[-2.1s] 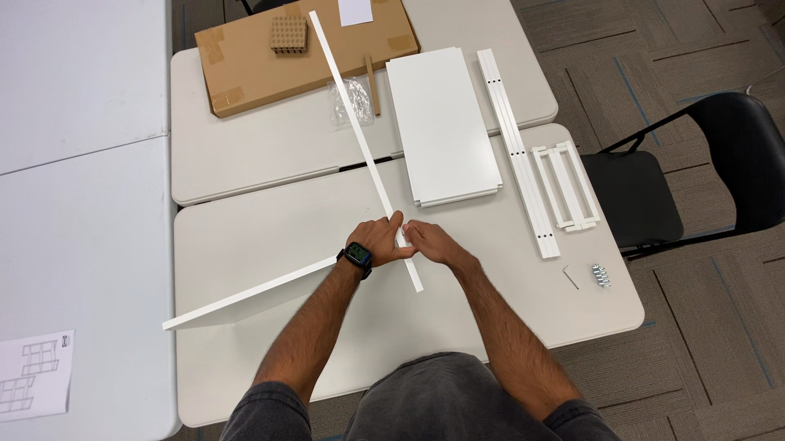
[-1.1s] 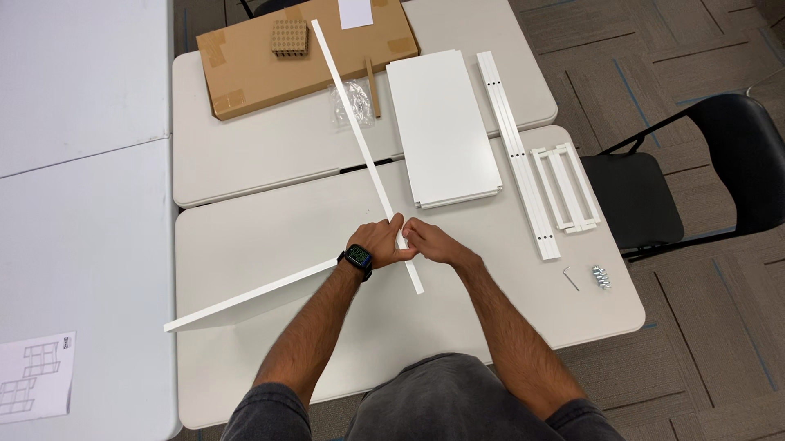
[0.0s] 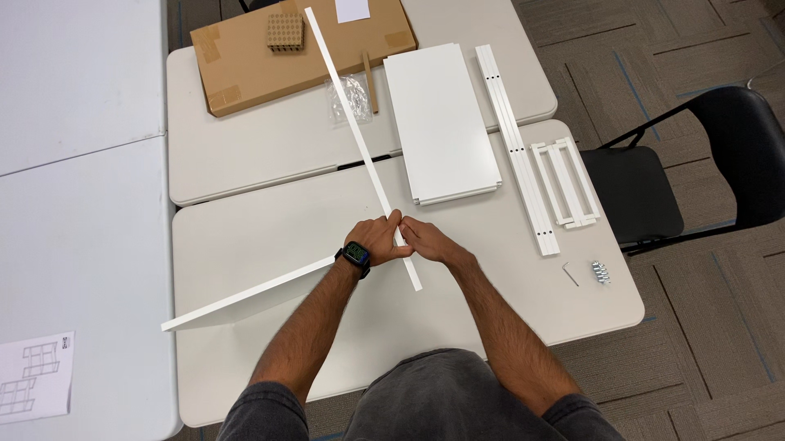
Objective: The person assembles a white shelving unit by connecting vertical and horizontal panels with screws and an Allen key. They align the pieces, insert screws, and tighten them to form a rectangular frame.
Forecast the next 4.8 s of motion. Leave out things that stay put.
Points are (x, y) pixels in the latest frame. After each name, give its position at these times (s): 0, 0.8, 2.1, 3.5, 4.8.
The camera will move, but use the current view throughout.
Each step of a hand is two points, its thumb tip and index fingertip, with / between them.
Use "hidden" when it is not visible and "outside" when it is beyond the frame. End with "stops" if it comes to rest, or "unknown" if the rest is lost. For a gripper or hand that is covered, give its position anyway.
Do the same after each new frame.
long white square post: (363, 149) (364, 153) (367, 167) (366, 158) (368, 154)
metal Allen key: (569, 274) (569, 274) (569, 274) hidden (428, 237)
right hand: (406, 228)/(406, 237) (409, 226)/(405, 236) (491, 261)/(488, 268) (513, 287)/(518, 282) (420, 233)/(418, 222)

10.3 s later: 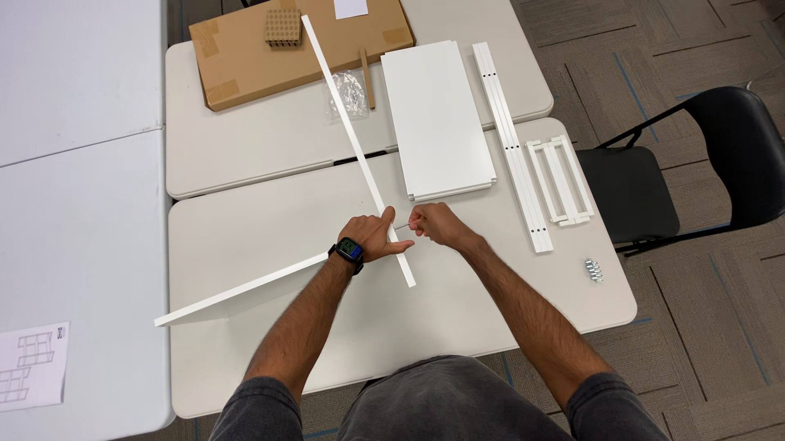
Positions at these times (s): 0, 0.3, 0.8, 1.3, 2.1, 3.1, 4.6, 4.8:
long white square post: (358, 151) (357, 152) (356, 146) (355, 145) (354, 146) (361, 158) (366, 169) (365, 168)
metal Allen key: (404, 227) (403, 226) (401, 225) (401, 225) (404, 225) (403, 226) (418, 238) hidden
right hand: (412, 228)/(413, 229) (414, 227)/(414, 228) (409, 221)/(409, 228) (405, 224)/(411, 228) (416, 231)/(417, 221) (413, 219)/(406, 220) (426, 239)/(418, 233) (417, 238)/(409, 241)

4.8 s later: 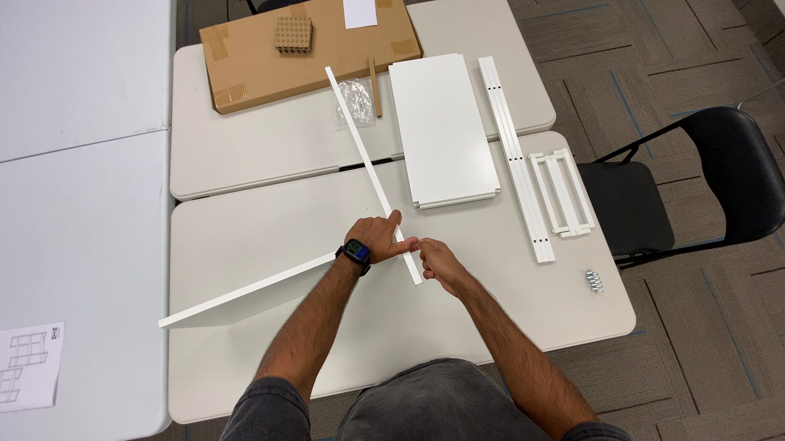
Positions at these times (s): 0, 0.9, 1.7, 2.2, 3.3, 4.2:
long white square post: (373, 175) (373, 179) (373, 192) (372, 203) (377, 195) (381, 194)
white shelf panel: (277, 284) (276, 289) (264, 283) (256, 276) (261, 264) (267, 261)
left hand: (416, 241)/(393, 229) (395, 245)/(370, 224) (369, 255)/(343, 258) (355, 263)/(331, 260) (358, 256)/(333, 249) (361, 244)/(339, 239)
right hand: (421, 246)/(413, 248) (397, 272)/(399, 264) (382, 281)/(384, 279) (363, 290)/(366, 289) (365, 281)/(366, 282) (366, 264)/(374, 270)

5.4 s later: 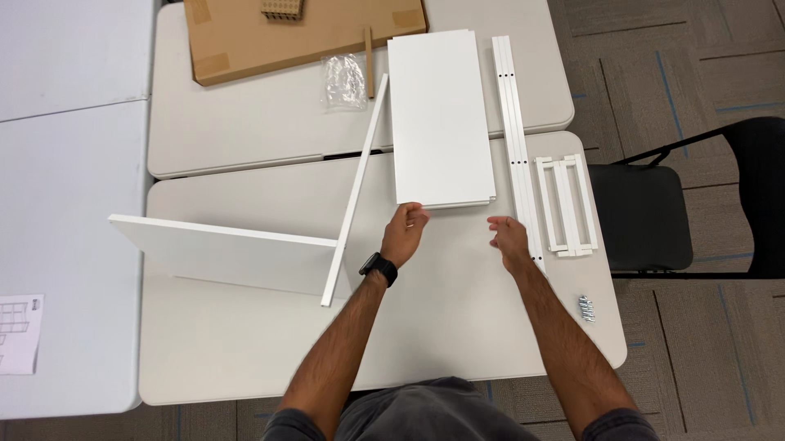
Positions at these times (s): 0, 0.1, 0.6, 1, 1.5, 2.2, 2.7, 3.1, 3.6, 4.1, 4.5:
long white square post: (356, 190) (356, 190) (356, 190) (356, 190) (356, 190) (356, 190) (356, 190) (366, 179) (358, 190) (357, 157) (368, 207)
white shelf panel: (235, 258) (235, 258) (235, 258) (235, 258) (235, 258) (235, 258) (235, 258) (240, 259) (228, 270) (209, 245) (204, 248)
white shelf panel: (440, 118) (440, 118) (441, 113) (441, 116) (443, 123) (457, 116) (454, 157) (466, 156) (473, 151) (476, 168) (432, 203)
left hand: (429, 216)/(424, 208) (422, 206)/(409, 199) (413, 195)/(391, 195) (414, 195)/(392, 197) (421, 182)/(410, 186) (479, 216)/(466, 204) (442, 236)/(419, 233) (364, 235)/(349, 227) (344, 252)/(342, 254) (297, 270)/(291, 271) (273, 309)/(259, 309)
right hand: (501, 225)/(490, 221) (502, 209)/(498, 205) (489, 191)/(496, 189) (491, 192)/(498, 193) (491, 207)/(500, 213) (440, 161)/(467, 152) (475, 174)/(484, 169) (492, 178)/(502, 164) (508, 178)/(517, 157) (528, 193)/(530, 173) (484, 224)/(485, 208)

